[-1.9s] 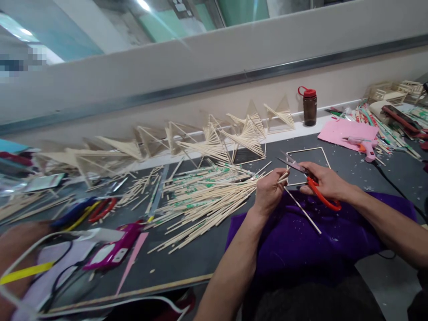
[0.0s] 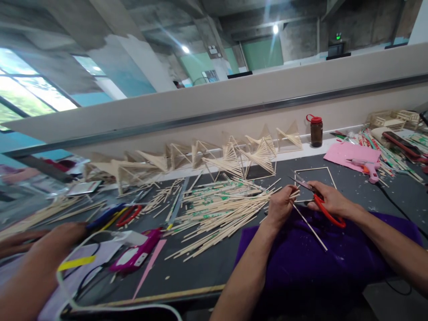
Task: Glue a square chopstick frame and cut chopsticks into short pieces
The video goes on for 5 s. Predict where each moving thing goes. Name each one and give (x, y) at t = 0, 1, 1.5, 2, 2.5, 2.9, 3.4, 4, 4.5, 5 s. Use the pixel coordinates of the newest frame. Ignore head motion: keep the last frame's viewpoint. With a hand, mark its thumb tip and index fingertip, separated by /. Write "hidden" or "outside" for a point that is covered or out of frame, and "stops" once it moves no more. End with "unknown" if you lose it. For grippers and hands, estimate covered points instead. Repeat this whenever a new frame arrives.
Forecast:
right hand: (309, 207)/(305, 187) (314, 205)/(305, 190) (317, 203)/(306, 191) (314, 203)/(304, 191) (310, 207)/(304, 187) (310, 207)/(303, 186) (307, 207)/(301, 186) stops

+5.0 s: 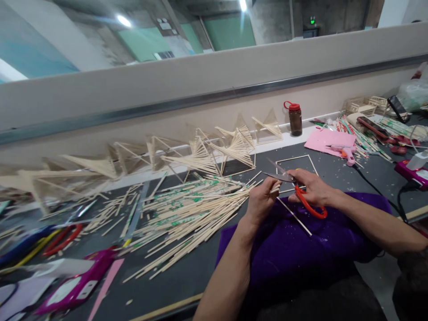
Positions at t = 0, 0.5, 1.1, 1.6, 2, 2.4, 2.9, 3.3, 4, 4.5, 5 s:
red-handled scissors: (297, 186) (296, 186) (297, 186) (297, 186) (297, 186) (297, 187) (296, 186) (297, 187) (296, 182) (303, 169) (300, 170)
small bundle of chopsticks: (274, 189) (273, 189) (273, 189) (274, 188) (274, 188) (274, 188) (273, 188) (273, 189) (273, 187) (248, 186) (277, 217)
left hand: (278, 185)/(281, 185) (278, 183)/(278, 185) (278, 184)/(280, 185) (279, 184)/(280, 185) (278, 184)/(280, 185) (277, 184)/(280, 184) (278, 184)/(281, 184) (279, 184)/(281, 187) (279, 182)/(280, 186) (263, 178)/(260, 190) (293, 218)/(299, 220)
right hand: (289, 200)/(284, 177) (288, 199)/(284, 175) (289, 203)/(282, 173) (288, 204)/(283, 172) (289, 197)/(283, 177) (293, 193)/(283, 178) (288, 200)/(284, 175) (289, 202)/(283, 177) (296, 189)/(286, 180) (295, 177)/(296, 160) (292, 180)/(293, 166)

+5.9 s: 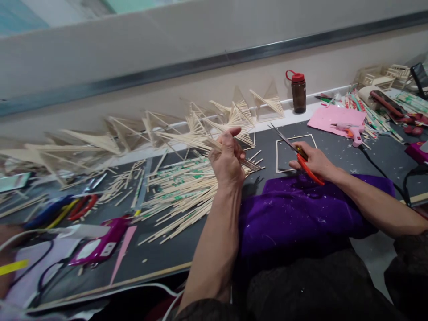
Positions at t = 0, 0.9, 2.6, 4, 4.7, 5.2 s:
red-handled scissors: (300, 154) (298, 157) (295, 163) (286, 169) (290, 168) (290, 165)
small bundle of chopsticks: (232, 154) (240, 159) (255, 161) hidden hidden (241, 166)
left hand: (230, 128)/(239, 132) (236, 136)/(248, 152) (262, 151)/(266, 167) unknown
right hand: (291, 164)/(291, 149) (289, 168)/(289, 152) (288, 175)/(285, 155) (282, 183)/(278, 159) (286, 180)/(280, 157) (287, 178)/(280, 156)

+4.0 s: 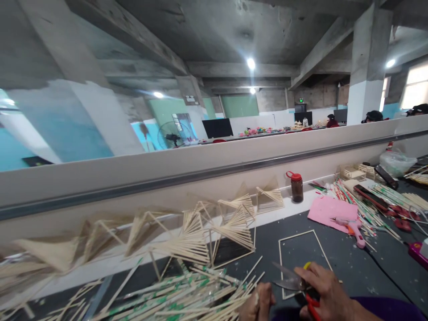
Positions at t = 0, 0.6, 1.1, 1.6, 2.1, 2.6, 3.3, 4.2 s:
red-handled scissors: (304, 289) (309, 286) (308, 282) (309, 288) (311, 284) (319, 267) (319, 269) (318, 281)
small bundle of chopsticks: hidden hidden (259, 302) (255, 310) outside (264, 295) (263, 284) (275, 277)
right hand: (302, 316)/(294, 273) (306, 309)/(296, 269) (307, 305)/(296, 268) (306, 306)/(295, 271) (310, 303)/(299, 269) (314, 282)/(307, 254) (313, 286)/(306, 255) (314, 301)/(303, 265)

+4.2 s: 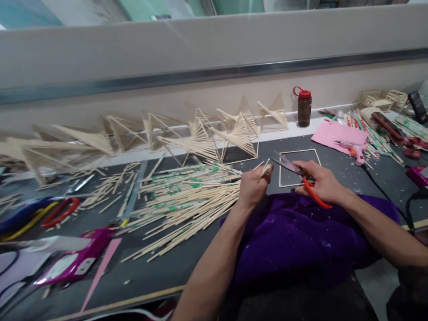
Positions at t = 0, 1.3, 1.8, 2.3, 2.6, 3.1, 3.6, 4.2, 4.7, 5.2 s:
red-handled scissors: (304, 178) (297, 188) (295, 189) (297, 189) (298, 185) (301, 181) (301, 183) (301, 183) (300, 185) (297, 184)
small bundle of chopsticks: (265, 169) (271, 184) (272, 183) (274, 183) (275, 183) (274, 179) (274, 183) stops
left hand: (271, 167)/(266, 184) (275, 185)/(280, 191) unknown
right hand: (297, 189)/(292, 166) (289, 206)/(283, 174) (294, 201)/(284, 181) (297, 198)/(284, 181) (297, 196)/(286, 177) (297, 193)/(289, 174) (294, 197)/(289, 170) (293, 200)/(290, 170) (291, 199)/(288, 175) (290, 199)/(288, 174)

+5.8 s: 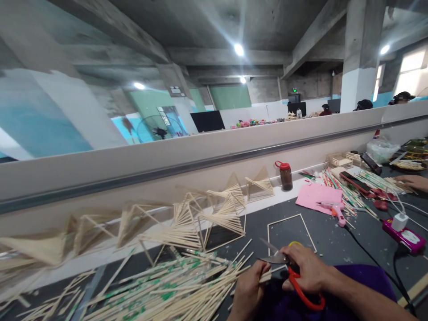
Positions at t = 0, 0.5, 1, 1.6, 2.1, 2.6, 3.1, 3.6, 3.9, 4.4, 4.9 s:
right hand: (287, 293)/(278, 258) (287, 290)/(279, 256) (288, 290)/(279, 256) (289, 286)/(281, 255) (290, 291)/(282, 250) (288, 296)/(281, 251) (289, 292)/(283, 256) (289, 289)/(283, 253) (289, 291)/(282, 254) (289, 288)/(284, 257) (288, 291)/(283, 253)

